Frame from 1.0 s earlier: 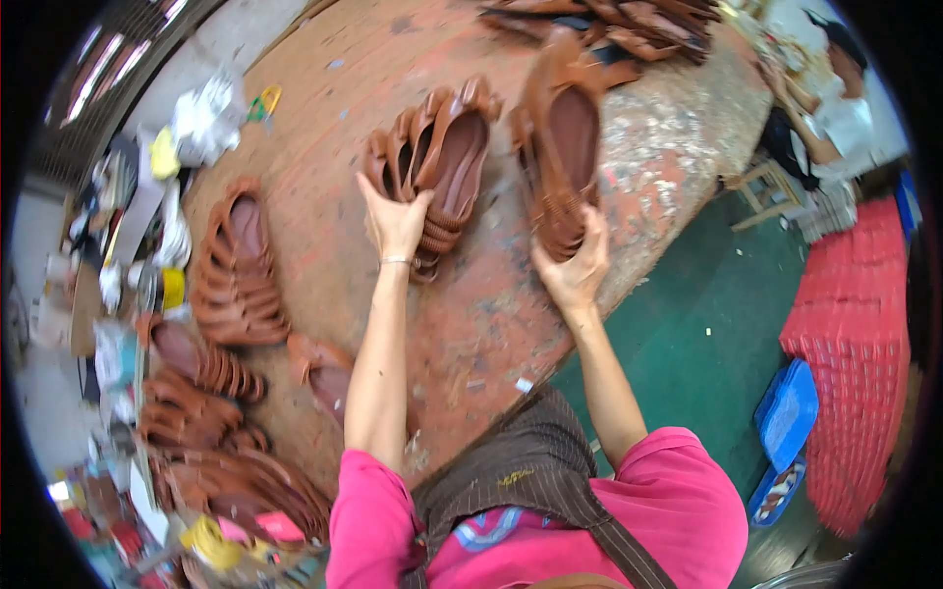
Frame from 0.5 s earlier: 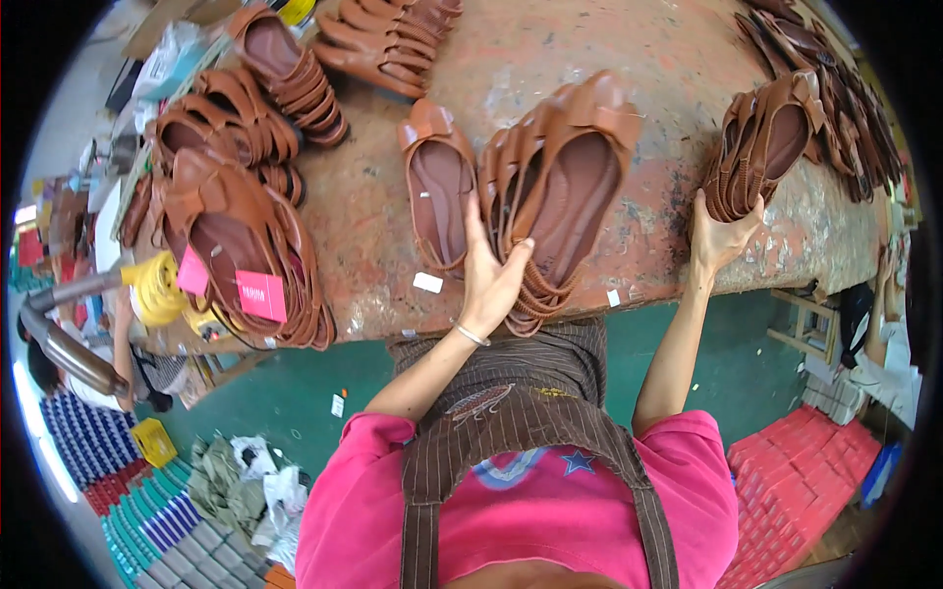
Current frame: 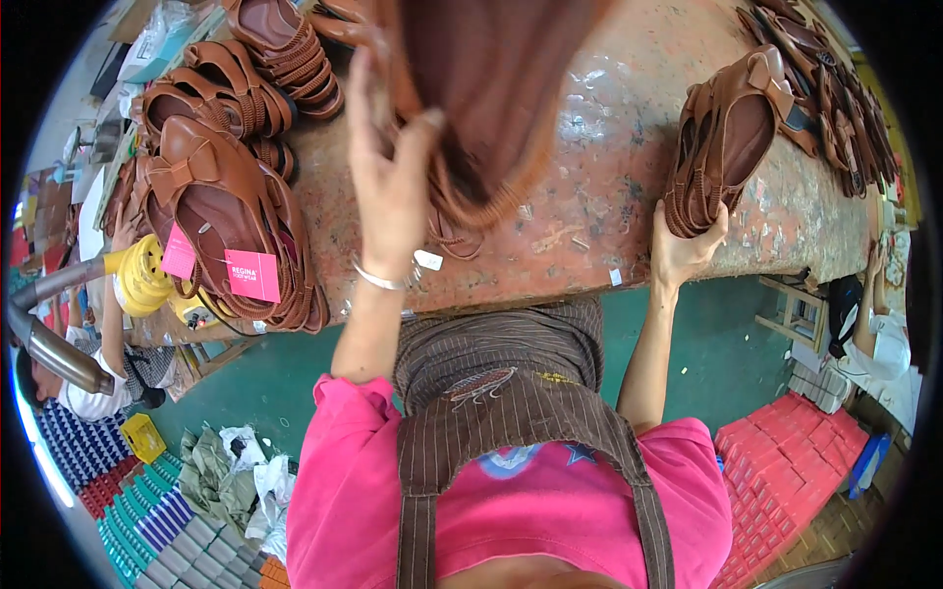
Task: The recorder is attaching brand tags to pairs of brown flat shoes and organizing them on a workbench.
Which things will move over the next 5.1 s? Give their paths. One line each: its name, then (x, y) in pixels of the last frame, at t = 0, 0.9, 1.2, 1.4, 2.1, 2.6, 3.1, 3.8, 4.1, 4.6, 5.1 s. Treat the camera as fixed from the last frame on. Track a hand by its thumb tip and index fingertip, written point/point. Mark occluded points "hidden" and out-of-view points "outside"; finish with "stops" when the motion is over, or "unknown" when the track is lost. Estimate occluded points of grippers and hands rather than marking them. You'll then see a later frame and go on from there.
stack of brown flat shoes: (479, 96) (422, 126) (440, 116) (432, 104) (441, 94) hidden (52, 202) (110, 218) (110, 218) hidden hidden
stack of brown flat shoes: (725, 140) (523, 103) (528, 104) (538, 97) (571, 78) hidden (85, 129) (124, 202) (124, 202) (124, 202) hidden
left hand: (434, 117)/(371, 59) (427, 190)/(370, 167) (459, 180)/(383, 166) (463, 172)/(384, 167) (484, 177)/(394, 151) unknown
right hand: (665, 202)/(722, 202) (524, 213)/(560, 175) (564, 213)/(597, 136) (576, 162)/(591, 121) (593, 149)/(582, 125) unknown

